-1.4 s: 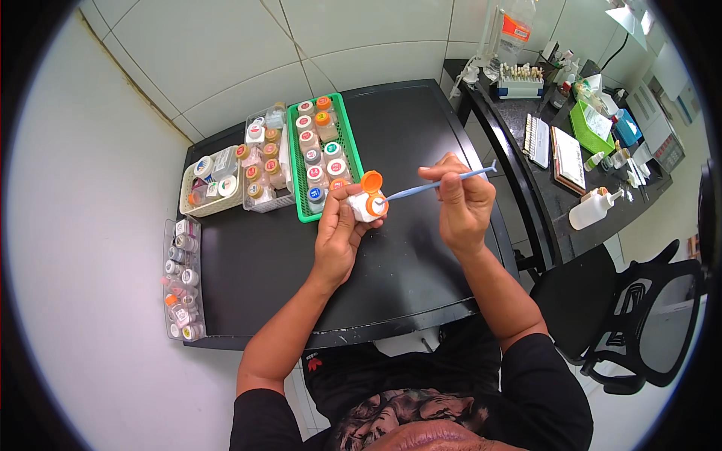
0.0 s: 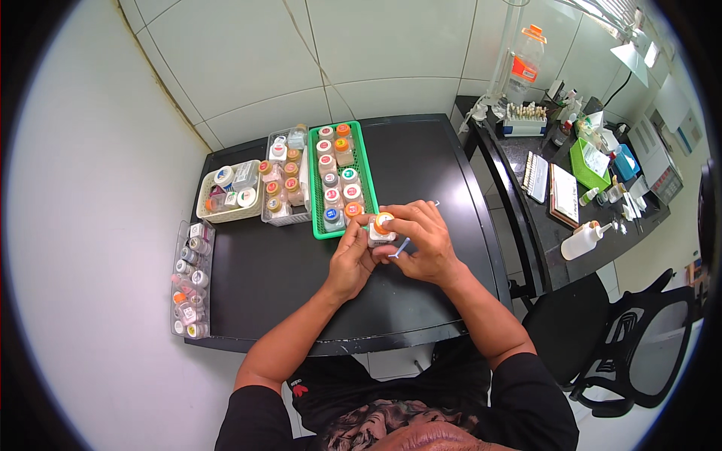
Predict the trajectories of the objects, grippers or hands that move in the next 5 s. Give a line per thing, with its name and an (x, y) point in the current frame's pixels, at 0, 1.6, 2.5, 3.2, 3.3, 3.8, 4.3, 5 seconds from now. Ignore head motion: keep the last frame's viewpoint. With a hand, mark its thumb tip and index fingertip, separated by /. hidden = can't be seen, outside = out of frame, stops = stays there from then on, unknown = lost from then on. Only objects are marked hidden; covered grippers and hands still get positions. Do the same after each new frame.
light blue dental spatula tool: (406, 241) (350, 146) (392, 173) (425, 240) (427, 239) (465, 218) (427, 246) (425, 216)
white powder bottle with orange flip cap: (381, 229) (351, 157) (342, 162) stops
pink powder bottle with white flip cap: (327, 166) (327, 166) (372, 181) (396, 240) (401, 244) (383, 229) (382, 231) (389, 234)
left hand: (358, 222)/(377, 214) (416, 271)/(406, 267) (393, 237)/(365, 221) (405, 252)/(393, 217) (408, 258)/(397, 221) (392, 240)/(364, 197) (390, 238)/(374, 212) (403, 246)/(375, 218)
right hand: (378, 249)/(385, 219) (351, 165)/(348, 146) (383, 174)/(378, 159) (393, 225)/(402, 216) (397, 225)/(406, 218) (441, 202)/(437, 195) (409, 247)/(416, 235) (425, 206)/(413, 215)

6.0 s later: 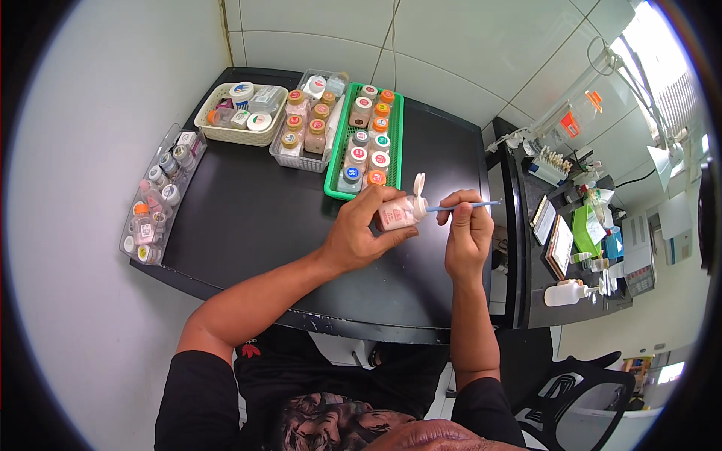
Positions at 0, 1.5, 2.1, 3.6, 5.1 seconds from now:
pink powder bottle with white flip cap: (400, 212) (401, 212) (406, 208) (407, 202) (404, 196)
left hand: (415, 232)/(402, 195) (414, 233)/(405, 194) (410, 224)/(405, 185) (404, 215)/(400, 183) (397, 205)/(394, 171)

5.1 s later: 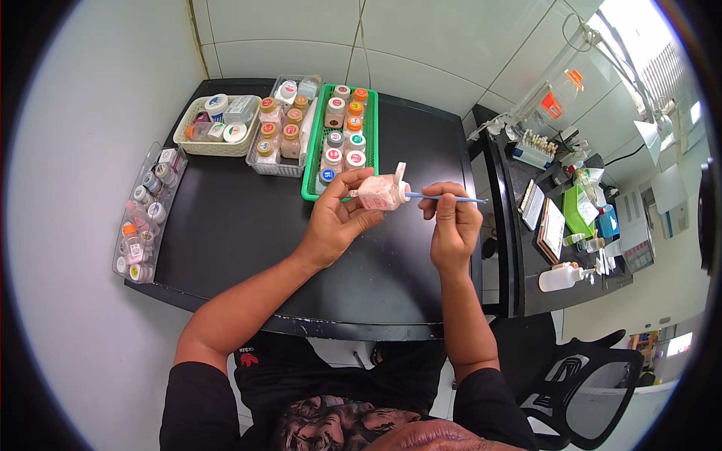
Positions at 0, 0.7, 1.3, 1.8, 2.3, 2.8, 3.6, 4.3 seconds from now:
light blue dental spatula tool: (442, 197) (450, 201) (442, 203) (441, 199) (442, 199) (452, 198) (444, 198) (441, 221)
left hand: (375, 203)/(370, 169) (373, 202)/(379, 175) (378, 207)/(379, 176) (374, 203)/(382, 180) (360, 192)/(379, 181) (378, 205)/(385, 183) (375, 203)/(384, 185) (370, 200)/(380, 176)
right hand: (447, 190)/(427, 190) (458, 195)/(436, 192) (448, 194)/(428, 191) (452, 191)/(430, 194) (444, 191)/(423, 194) (458, 190)/(436, 191) (452, 189)/(432, 190) (427, 208)/(421, 206)

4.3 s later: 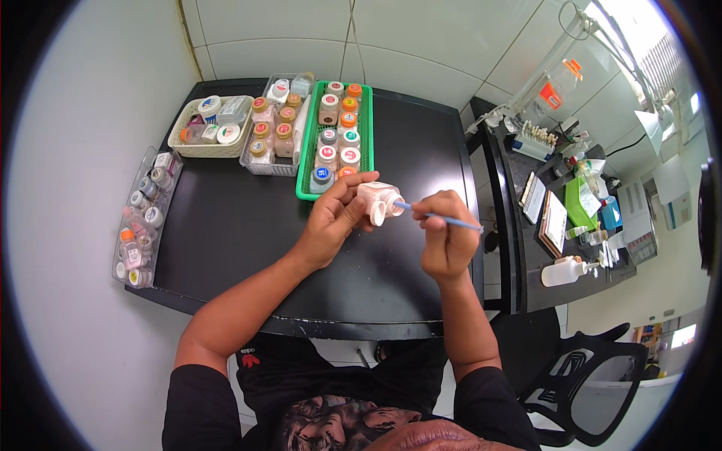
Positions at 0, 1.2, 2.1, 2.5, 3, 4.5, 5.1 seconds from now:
light blue dental spatula tool: (438, 218) (438, 229) (423, 230) (424, 227) (421, 229) (407, 243) (411, 241)
pink powder bottle with white flip cap: (379, 200) (384, 209) (376, 209) (377, 216) (377, 208) (365, 213) (366, 212)
left hand: (365, 197)/(376, 173) (371, 211)/(379, 180) (381, 224)/(374, 186) (381, 228)/(379, 194) (383, 226)/(380, 190) (382, 222)/(367, 190) (379, 227)/(374, 189)
right hand: (423, 205)/(417, 203) (417, 211)/(416, 213) (396, 224)/(402, 219) (395, 222)/(400, 220) (397, 219)/(401, 216) (381, 237)/(389, 229) (382, 232)/(390, 222)

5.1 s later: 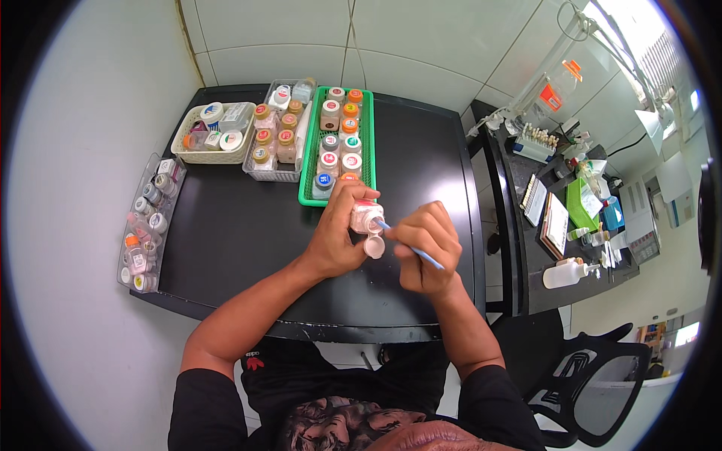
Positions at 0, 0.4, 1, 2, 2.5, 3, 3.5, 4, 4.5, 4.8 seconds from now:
light blue dental spatula tool: (411, 246) (414, 247) (406, 245) (405, 242) (409, 236) (401, 247) (416, 236) (404, 233) (429, 230) (435, 208)
right hand: (383, 237)/(390, 227) (386, 238)/(393, 228) (377, 240)/(386, 226) (381, 239)/(389, 228) (387, 237)/(395, 226) (378, 243)/(386, 234) (386, 235)/(393, 225) (380, 231)/(393, 222) (411, 231)/(420, 217) (440, 199)/(428, 197)

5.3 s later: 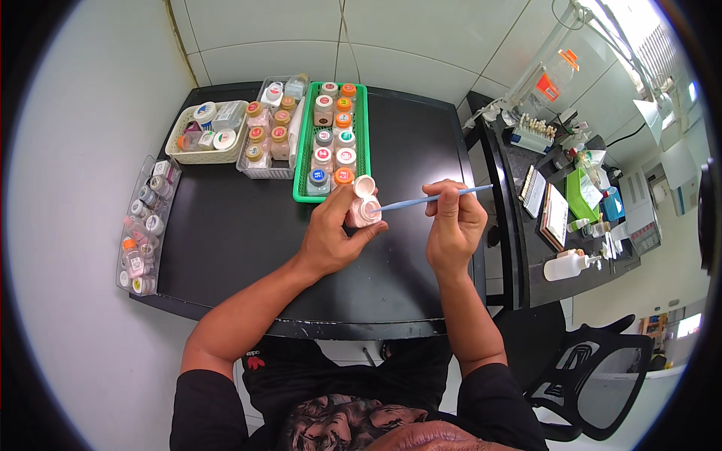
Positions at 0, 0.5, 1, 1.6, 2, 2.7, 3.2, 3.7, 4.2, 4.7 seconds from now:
light blue dental spatula tool: (431, 198) (436, 197) (467, 197) (384, 206) (378, 210) (411, 218) (398, 79) (338, 92) (351, 105) (404, 93)
pink powder bottle with white flip cap: (364, 211) (364, 210) (364, 214) (368, 231) (364, 227) (378, 224) (359, 100) (322, 117) (327, 124) (327, 124)
white powder bottle with green-labelled cap: (346, 139) (346, 139) (346, 139) (346, 139) (346, 139) (346, 139) (346, 139) (352, 137) (356, 136) (374, 112)
left hand: (383, 224)/(370, 190) (386, 222)/(371, 191) (383, 229)/(367, 186) (377, 242)/(372, 198) (370, 235)/(368, 197) (396, 237)/(377, 180) (409, 241)/(395, 215) (409, 249)/(403, 228) (407, 249)/(403, 229) (401, 229)/(391, 210)
right hand: (444, 185)/(426, 184) (452, 183)/(428, 185) (496, 188)/(473, 190) (371, 211)/(378, 188) (369, 214)/(374, 192) (390, 225)/(386, 200) (378, 88)/(382, 74) (328, 103)/(333, 87) (335, 117)/(346, 104) (385, 99)/(394, 97)

